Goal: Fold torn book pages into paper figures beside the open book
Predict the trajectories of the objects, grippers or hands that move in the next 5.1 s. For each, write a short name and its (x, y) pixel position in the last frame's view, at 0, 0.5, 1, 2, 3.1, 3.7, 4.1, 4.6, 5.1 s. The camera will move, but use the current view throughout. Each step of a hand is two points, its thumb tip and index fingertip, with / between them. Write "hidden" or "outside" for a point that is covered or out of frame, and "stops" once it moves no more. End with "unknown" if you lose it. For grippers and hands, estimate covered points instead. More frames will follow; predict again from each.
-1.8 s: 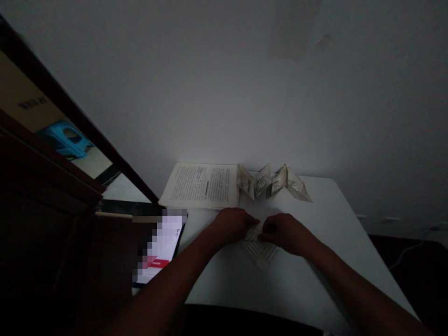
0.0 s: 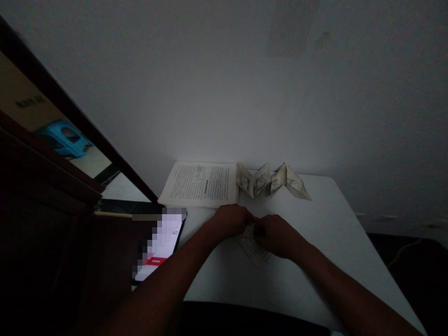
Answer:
partly folded printed book page: (255, 243) (254, 238) (256, 243) (260, 243) (260, 245) (258, 233) (261, 237) (263, 241) (264, 241)
left hand: (246, 223)/(258, 221) (246, 223)/(257, 220) (246, 224)/(256, 220) (257, 241)/(257, 220) (257, 243)/(253, 221) (256, 234)/(251, 230) (258, 227)/(253, 231) (258, 228)/(248, 235) (259, 228)/(246, 234)
right hand: (261, 234)/(259, 240) (246, 235)/(256, 237) (245, 235)/(256, 240) (276, 238)/(279, 239) (279, 240)/(275, 241) (277, 239)/(273, 236) (280, 240)/(277, 235) (280, 237)/(281, 240) (281, 238)/(281, 241)

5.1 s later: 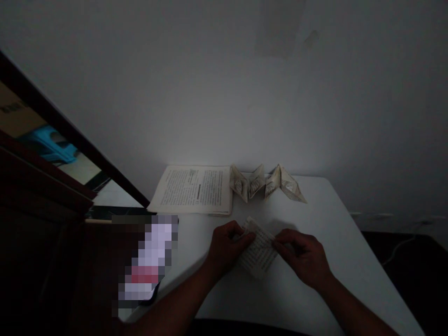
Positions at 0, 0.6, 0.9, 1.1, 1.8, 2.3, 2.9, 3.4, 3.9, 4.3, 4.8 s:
partly folded printed book page: (258, 248) (255, 244) (255, 238) (256, 240) (258, 244) (258, 239) (257, 231) (262, 240) (263, 275) (269, 253) (266, 238)
left hand: (252, 235)/(239, 242) (253, 233)/(241, 221) (255, 239)/(249, 226) (257, 239)/(252, 230) (257, 241)/(252, 230) (253, 239)/(246, 220) (242, 224)/(237, 215) (240, 221)/(236, 217) (251, 235)/(253, 231) (248, 234)/(251, 232) (248, 240)/(248, 229)
right hand: (276, 244)/(276, 247) (263, 246)/(265, 228) (260, 240)/(262, 230) (261, 242)/(263, 229) (260, 241)/(261, 228) (264, 236)/(263, 227) (273, 225)/(264, 222) (285, 222)/(271, 220) (266, 255)/(268, 250) (277, 243)/(271, 239) (277, 226)/(277, 219)

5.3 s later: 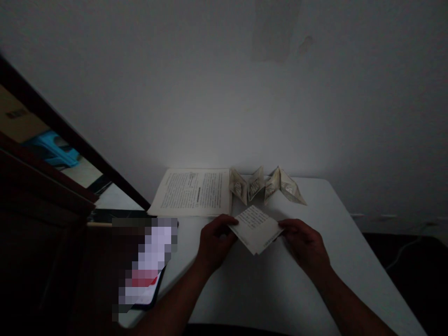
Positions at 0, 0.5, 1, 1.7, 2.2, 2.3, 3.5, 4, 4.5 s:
partly folded printed book page: (255, 230) (259, 225) (256, 223) (256, 226) (256, 227) (257, 227) (256, 240) (259, 243) (259, 245)
left hand: (236, 233)/(236, 226) (242, 238)/(241, 231) (240, 230)/(239, 234) (241, 230)/(236, 241) (243, 231)/(236, 244) (244, 231)/(236, 244) (251, 237)/(247, 247) (253, 240)/(248, 252) (255, 242)/(250, 255)
right hand: (284, 235)/(280, 225) (281, 233)/(281, 229) (278, 230)/(276, 234) (273, 232)/(279, 242) (273, 232)/(278, 243) (273, 232)/(278, 243) (271, 235)/(268, 228) (263, 243)/(266, 251) (264, 244)/(265, 251)

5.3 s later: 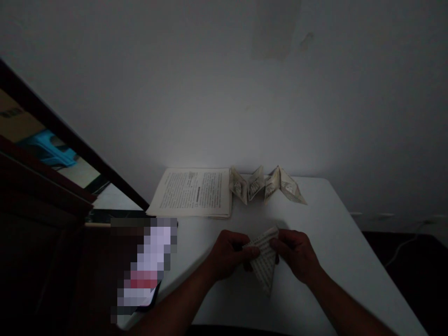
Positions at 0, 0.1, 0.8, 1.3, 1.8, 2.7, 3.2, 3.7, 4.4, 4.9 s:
partly folded printed book page: (265, 258) (263, 257) (264, 265) (261, 249) (258, 243) (249, 230) (246, 227) (255, 238) (263, 242) (263, 247)
left hand: (259, 250)/(257, 261) (259, 251)/(259, 260) (261, 259)/(259, 267) (256, 243)/(252, 256) (253, 238)/(250, 252) (243, 227)/(242, 240) (239, 224)/(239, 236) (249, 234)/(247, 247) (250, 235)/(257, 238) (250, 245)/(252, 228)
right hand: (270, 241)/(271, 253) (270, 241)/(270, 253) (278, 238)/(279, 260) (270, 248)/(270, 267) (264, 249)/(270, 269) (258, 253)/(268, 269) (259, 257)/(269, 272) (262, 248)/(265, 261) (267, 239)/(262, 246) (266, 241)/(266, 211)

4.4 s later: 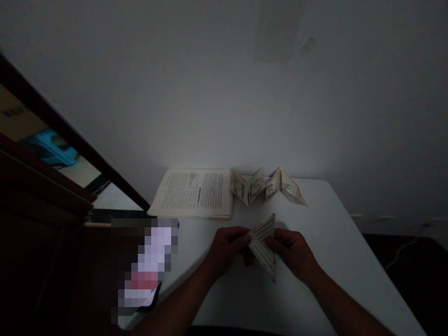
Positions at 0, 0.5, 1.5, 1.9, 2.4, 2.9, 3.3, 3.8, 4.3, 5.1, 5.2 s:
partly folded printed book page: (264, 244) (264, 248) (255, 247) (256, 253) (255, 253) (252, 249) (252, 249) (253, 249) (253, 251) (261, 246) (262, 246)
left hand: (251, 236)/(258, 239) (251, 246)/(253, 229) (246, 241)/(245, 241) (249, 251)/(255, 242) (250, 251)/(262, 233) (236, 252)/(246, 244) (234, 251)/(240, 246) (232, 269)/(251, 258) (233, 276)/(260, 271) (265, 254)/(259, 236) (262, 249)/(259, 237)
right hand: (268, 240)/(263, 248) (267, 242)/(267, 212) (260, 246)/(254, 245) (260, 247)/(253, 233) (261, 250)/(254, 225) (262, 250)/(255, 229) (260, 237)/(254, 229) (261, 257)/(254, 230) (263, 276)/(255, 230) (263, 280)/(257, 224) (263, 280)/(257, 223)

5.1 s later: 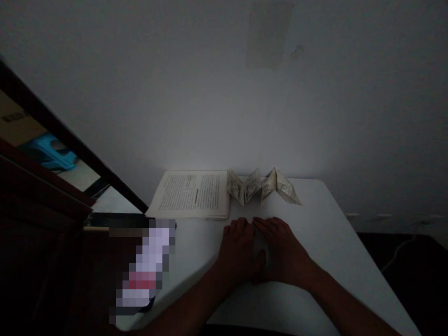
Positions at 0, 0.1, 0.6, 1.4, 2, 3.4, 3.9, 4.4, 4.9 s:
partly folded printed book page: (258, 245) (258, 245) (257, 248) (253, 247) (254, 247) (254, 246) (259, 250) (270, 256) (266, 250)
left hand: (262, 254)/(255, 236) (258, 249)/(255, 237) (245, 245)/(252, 241) (242, 240)/(254, 239) (243, 239)/(254, 240) (245, 234)/(251, 227) (251, 238)/(256, 230) (275, 280)/(269, 249) (267, 269)/(264, 241)
right hand: (259, 280)/(253, 224) (259, 280)/(253, 223) (259, 264)/(257, 225) (263, 246)/(257, 234) (266, 243)/(262, 244) (264, 245)/(262, 245) (267, 234)/(269, 238) (271, 227)/(273, 227) (272, 237)/(267, 231)

